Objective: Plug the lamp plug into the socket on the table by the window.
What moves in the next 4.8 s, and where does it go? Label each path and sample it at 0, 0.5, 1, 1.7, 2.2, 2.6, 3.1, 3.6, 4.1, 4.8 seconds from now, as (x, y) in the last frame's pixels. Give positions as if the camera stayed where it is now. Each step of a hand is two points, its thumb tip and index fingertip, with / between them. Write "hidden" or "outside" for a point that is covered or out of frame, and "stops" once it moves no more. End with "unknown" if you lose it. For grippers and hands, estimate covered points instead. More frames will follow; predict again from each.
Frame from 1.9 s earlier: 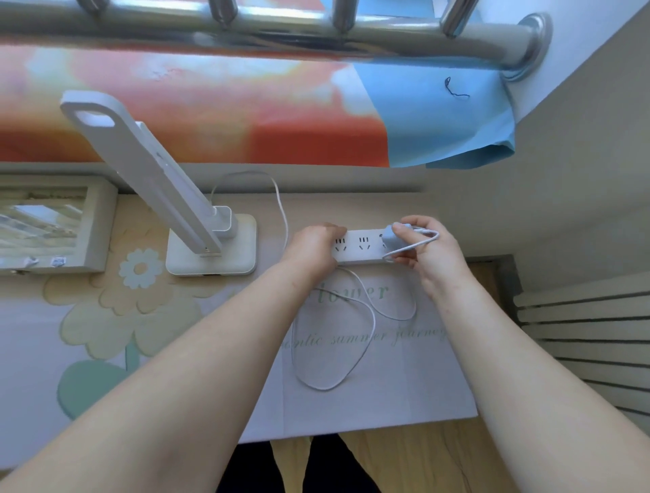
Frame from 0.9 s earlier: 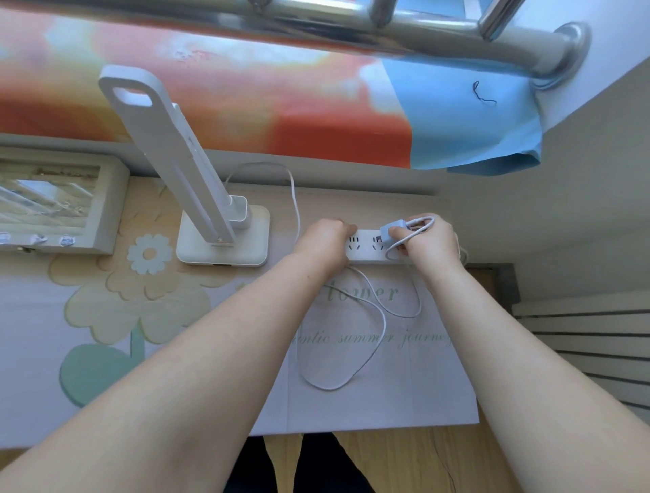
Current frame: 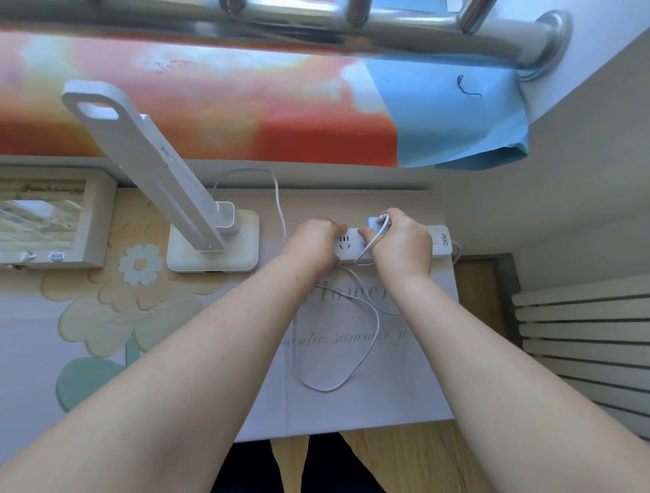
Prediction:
white power strip: (383, 244) (384, 246) (384, 245) (380, 244) (378, 242) (381, 215) (381, 197) (382, 196) (390, 197) (390, 197)
pale blue lamp plug: (378, 225) (373, 232) (374, 230) (375, 186) stops
white lamp cable: (355, 302) (357, 303) (355, 302) (353, 299) (353, 299) (353, 299) (353, 299) (353, 299) (350, 292) (359, 267)
left hand: (334, 257)/(341, 228) (337, 258)/(341, 231) (334, 256)/(342, 227) (342, 257)/(343, 224) (341, 255)/(337, 231) (343, 225)/(341, 199) (339, 204)/(341, 180) (341, 214)/(338, 183) (318, 247)/(335, 231) (315, 267)/(327, 260)
right hand: (364, 226)/(379, 222) (360, 234)/(377, 232) (359, 234)/(378, 229) (419, 258)/(404, 230) (413, 252)/(398, 225) (420, 220)/(402, 197) (421, 197)/(398, 171) (421, 206)/(412, 186) (374, 286)/(391, 296) (403, 268)/(388, 263)

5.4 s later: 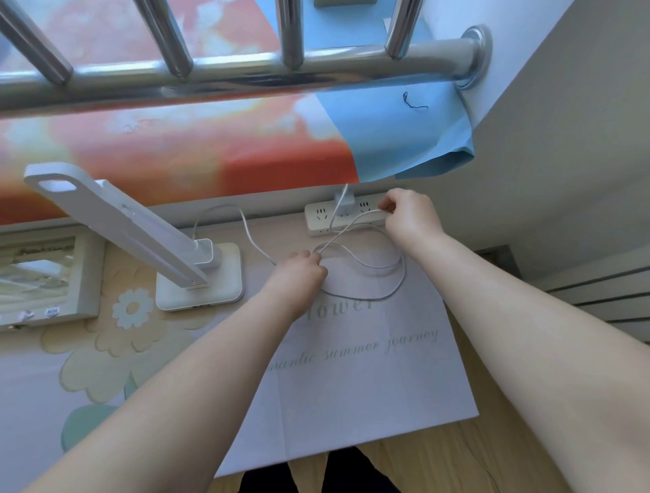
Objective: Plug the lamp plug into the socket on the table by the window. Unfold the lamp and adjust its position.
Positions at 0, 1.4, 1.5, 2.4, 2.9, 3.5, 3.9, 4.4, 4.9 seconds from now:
white folding desk lamp: (159, 248) (159, 248) (159, 248) (159, 248) (154, 259) (157, 266) (162, 275) (166, 270) (144, 256)
white lamp cable: (353, 256) (321, 277) (310, 282) (148, 366) stops
left hand: (306, 278)/(313, 275) (276, 274)/(300, 261) (260, 279)/(286, 265) (90, 258)/(118, 248) (88, 244)/(129, 221) (76, 256)/(126, 230) (107, 263)/(126, 253) (129, 262)/(143, 225) (106, 249)/(111, 216)
right hand: (400, 215)/(382, 205) (362, 231)/(351, 214) (350, 238)/(337, 223) (146, 270)/(183, 239) (115, 261)/(168, 234) (132, 262)/(159, 245) (151, 276)/(163, 249) (178, 270)/(164, 244) (151, 254)/(137, 223)

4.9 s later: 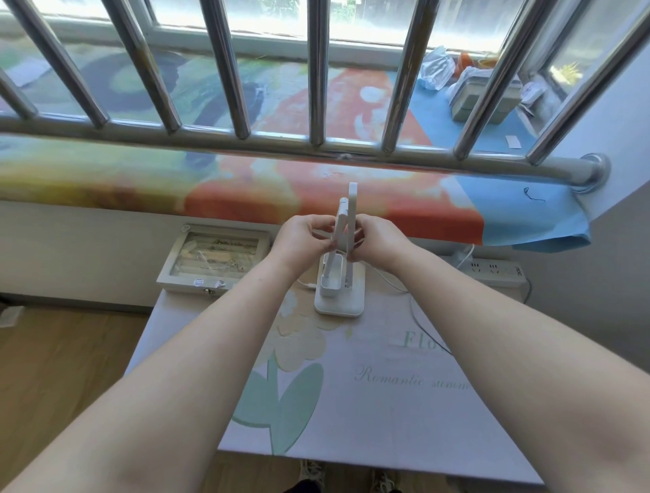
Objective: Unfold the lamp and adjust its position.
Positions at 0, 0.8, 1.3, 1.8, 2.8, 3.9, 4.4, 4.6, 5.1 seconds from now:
white folding desk lamp: (342, 258) (340, 257) (338, 253) (336, 253) (331, 251) (333, 249) (326, 247) stops
white lamp cable: (414, 304) (414, 304) (441, 293) (433, 281) (416, 270) stops
left hand: (337, 246)/(349, 226) (331, 258)/(335, 239) (327, 264)/(329, 257) (327, 264)/(327, 257) (324, 256)/(325, 243) (328, 239)/(332, 224) (327, 239)/(327, 222) stops
right hand: (350, 258)/(342, 236) (403, 266)/(391, 257) (425, 314)/(421, 314) (413, 301)/(404, 298) (391, 272)/(380, 258) (340, 249)/(339, 230) (370, 237)/(373, 220) (374, 232)/(371, 211) (389, 214)/(380, 191)

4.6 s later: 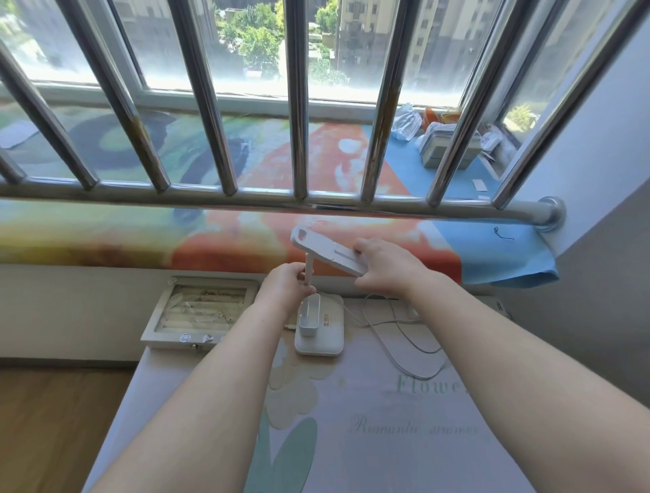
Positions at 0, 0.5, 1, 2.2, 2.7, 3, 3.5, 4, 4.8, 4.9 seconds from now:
left hand: (313, 288)/(312, 272) (313, 287)/(312, 273) (313, 287)/(311, 273) (318, 291)/(307, 262) (279, 312)/(286, 296) (277, 312)/(287, 299) (279, 319)/(288, 317) (281, 318)/(285, 324) (273, 319)/(281, 319) (273, 320)/(282, 319)
right hand: (359, 281)/(355, 261) (372, 264)/(363, 242) (383, 250)/(364, 227) (390, 258)/(374, 239) (341, 307)/(329, 305) (329, 314)/(323, 311) (326, 321)/(326, 324) (326, 321)/(330, 330) (326, 323)/(326, 323) (326, 323)/(326, 323)

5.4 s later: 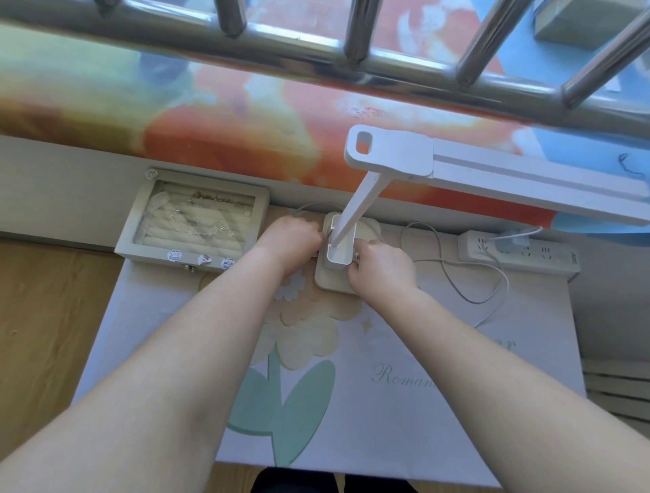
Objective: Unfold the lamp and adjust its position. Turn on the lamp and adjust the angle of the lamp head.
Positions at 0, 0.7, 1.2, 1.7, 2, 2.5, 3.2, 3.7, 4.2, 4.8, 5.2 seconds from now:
left hand: (294, 240)/(305, 240) (305, 240)/(310, 242) (331, 237)/(328, 211) (346, 215)/(339, 239) (341, 218)/(340, 238) (343, 218)/(341, 238) (341, 220)/(336, 238) (341, 220)/(338, 238) (341, 219)/(337, 236) (358, 221)/(338, 217) (362, 230)/(335, 222)
right hand: (358, 258)/(356, 253) (364, 264)/(356, 254) (387, 280)/(379, 250) (382, 285)/(374, 254) (379, 281)/(377, 240) (375, 279)/(374, 250) (377, 286)/(372, 247) (379, 286)/(372, 244) (377, 284)/(372, 244) (390, 283)/(384, 244) (416, 277)/(411, 233)

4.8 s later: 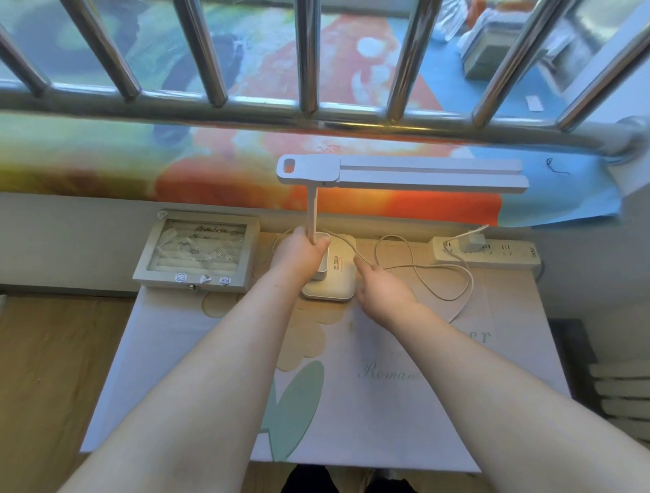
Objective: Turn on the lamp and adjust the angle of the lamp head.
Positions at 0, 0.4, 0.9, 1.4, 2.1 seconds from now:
white folding desk lamp: (314, 234) (314, 234) (324, 212) (338, 185) (332, 183)
left hand: (327, 233)/(313, 233) (326, 237)/(306, 234) (350, 228)/(343, 230) (383, 173)/(383, 196) (383, 177)/(379, 190)
right hand: (363, 284)/(356, 252) (378, 272)/(371, 238) (403, 255)/(392, 230) (481, 156)/(458, 150) (444, 155)/(426, 151)

